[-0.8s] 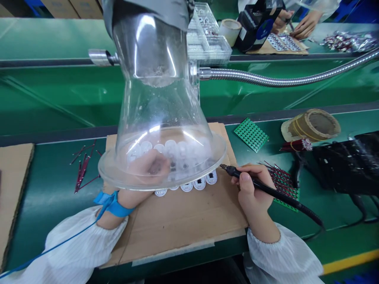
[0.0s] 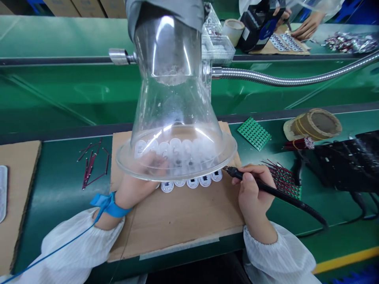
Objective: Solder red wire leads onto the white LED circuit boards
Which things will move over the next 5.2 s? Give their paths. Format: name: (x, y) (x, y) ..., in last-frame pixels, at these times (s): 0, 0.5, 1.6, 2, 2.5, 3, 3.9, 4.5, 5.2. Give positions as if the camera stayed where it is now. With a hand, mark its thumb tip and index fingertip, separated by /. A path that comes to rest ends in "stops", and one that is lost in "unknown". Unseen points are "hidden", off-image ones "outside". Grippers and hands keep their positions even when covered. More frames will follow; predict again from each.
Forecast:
black soldering iron: (258, 183) (255, 184) (259, 187) (245, 184) (247, 185) (237, 183) (237, 182) (238, 183) (230, 182)
left hand: (163, 163)/(162, 167) (166, 165)/(164, 172) (160, 163)/(160, 166) (160, 162)/(159, 166) (160, 162)/(156, 170) (160, 162)/(158, 172) (150, 157)/(147, 167) (147, 156)/(147, 162) (153, 157)/(151, 164)
right hand: (243, 170)/(239, 172) (237, 171)/(235, 172) (242, 173)/(237, 174) (226, 171)/(225, 171) (229, 172)/(226, 172) (220, 172)/(218, 171) (222, 169)/(219, 170) (222, 171)/(221, 174) (211, 170)/(211, 165)

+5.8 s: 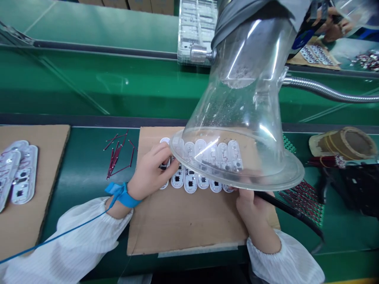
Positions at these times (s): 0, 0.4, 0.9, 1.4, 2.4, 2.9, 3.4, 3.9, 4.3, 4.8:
black soldering iron: (257, 193) (251, 192) (247, 195) (242, 193) (238, 193) (243, 195) (229, 186) (227, 187) (229, 187) (222, 186)
thin solder wire: hidden hidden (161, 164) (167, 162) (167, 161) (158, 154) (160, 154) stops
left hand: (179, 157)/(175, 165) (175, 156)/(176, 162) (159, 164)/(160, 164) (162, 163)/(164, 164) (163, 162)/(165, 164) (154, 153)/(154, 157) (156, 153)/(158, 156) stops
right hand: (236, 177)/(234, 178) (231, 179)/(228, 182) (237, 181)/(230, 181) (227, 183)/(223, 177) (219, 183)/(218, 180) (226, 180)/(223, 177) (211, 175)/(210, 173) (209, 177)/(209, 174) (211, 176)/(210, 175) (205, 176)/(204, 173)

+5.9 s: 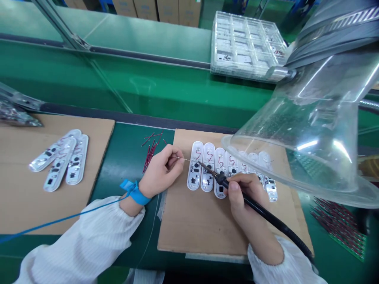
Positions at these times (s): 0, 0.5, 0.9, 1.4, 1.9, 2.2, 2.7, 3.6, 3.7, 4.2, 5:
black soldering iron: (244, 197) (250, 200) (239, 197) (238, 198) (271, 235) (279, 239) (350, 259) (347, 263) (346, 263) (342, 262) (338, 261)
thin solder wire: (185, 159) (184, 159) (184, 159) (185, 160) (229, 213) (245, 218) (246, 201) stops
left hand: (181, 160)/(180, 161) (179, 160)/(179, 163) (179, 160)/(178, 163) (179, 162)/(179, 164) (225, 211)/(229, 215) (240, 219)/(238, 224) (239, 200)/(248, 208) stops
right hand: (228, 181)/(229, 184) (233, 183)/(233, 184) (223, 182)/(224, 183) (220, 180)/(221, 182) (253, 221)/(243, 209) (261, 218)/(259, 221) (323, 240)/(337, 235) (319, 243)/(319, 240) (316, 243)/(317, 239) (313, 242)/(313, 236) (309, 243)/(310, 236)

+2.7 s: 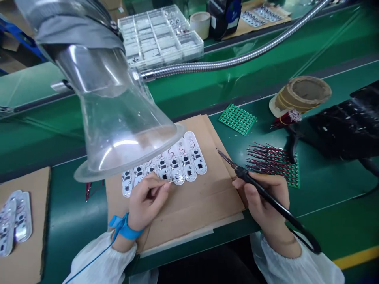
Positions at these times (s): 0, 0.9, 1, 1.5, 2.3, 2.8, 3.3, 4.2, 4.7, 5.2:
black soldering iron: (261, 191) (263, 196) (263, 196) (261, 196) (258, 197) (264, 200) (251, 203) (247, 204) (245, 204) (249, 204)
thin solder wire: (171, 181) (172, 183) (173, 182) (173, 182) (172, 181) (169, 183) (168, 186) (167, 186) (167, 185) (163, 185)
left hand: (167, 183)/(167, 188) (167, 184)/(167, 188) (167, 184)/(169, 187) (168, 183)/(169, 186) (168, 182)/(169, 187) (163, 185)/(164, 189) (163, 187)/(163, 193) (162, 187)/(163, 192) stops
right hand: (243, 185)/(249, 176) (245, 188)/(244, 185) (243, 189)/(243, 185) (241, 189)/(241, 184) (239, 192)/(238, 185) (248, 190)/(244, 185) (235, 196)/(233, 192) (230, 198)/(228, 193) (228, 198)/(227, 192) (231, 197)/(230, 192)

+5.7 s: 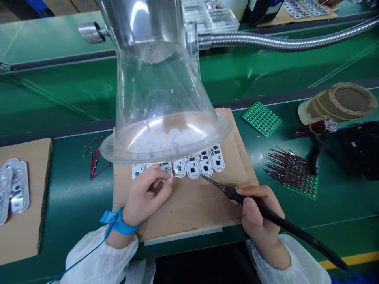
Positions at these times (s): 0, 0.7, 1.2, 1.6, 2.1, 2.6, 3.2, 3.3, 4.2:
black soldering iron: (259, 208) (254, 209) (252, 209) (251, 210) (264, 210) (243, 204) (240, 204) (241, 205) (235, 203)
thin solder wire: (173, 177) (176, 176) (175, 177) (175, 177) (161, 173) (159, 177) stops
left hand: (168, 177)/(170, 183) (170, 177)/(171, 184) (170, 177)/(169, 186) (169, 177)/(168, 185) (152, 174)/(161, 174) (156, 177)/(157, 180) stops
right hand: (243, 198)/(239, 194) (238, 201)/(234, 195) (234, 201)/(231, 195) (232, 201)/(229, 196) (247, 198)/(241, 191) (227, 190)/(222, 188) (224, 191)/(220, 189) (226, 191)/(221, 189) (219, 194)/(216, 188)

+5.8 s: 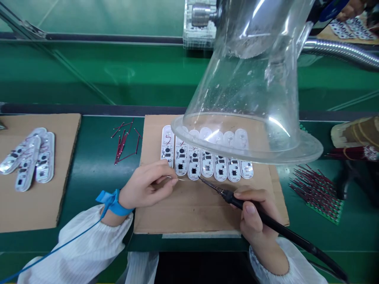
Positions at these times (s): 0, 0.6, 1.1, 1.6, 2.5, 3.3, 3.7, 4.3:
black soldering iron: (259, 215) (261, 216) (255, 214) (251, 215) (245, 208) (238, 205) (236, 205) (233, 204)
thin solder wire: (179, 179) (179, 178) (178, 177) (178, 177) (164, 171) stops
left hand: (173, 177)/(175, 182) (174, 176)/(176, 181) (173, 176)/(175, 181) (172, 176)/(175, 182) (161, 171)/(158, 173) stops
right hand: (243, 201)/(236, 198) (245, 202)/(237, 197) (237, 202)/(233, 196) (234, 204)/(230, 198) (227, 195)/(224, 190) (221, 195)/(218, 189) (219, 195)/(217, 189) (216, 197)/(214, 189)

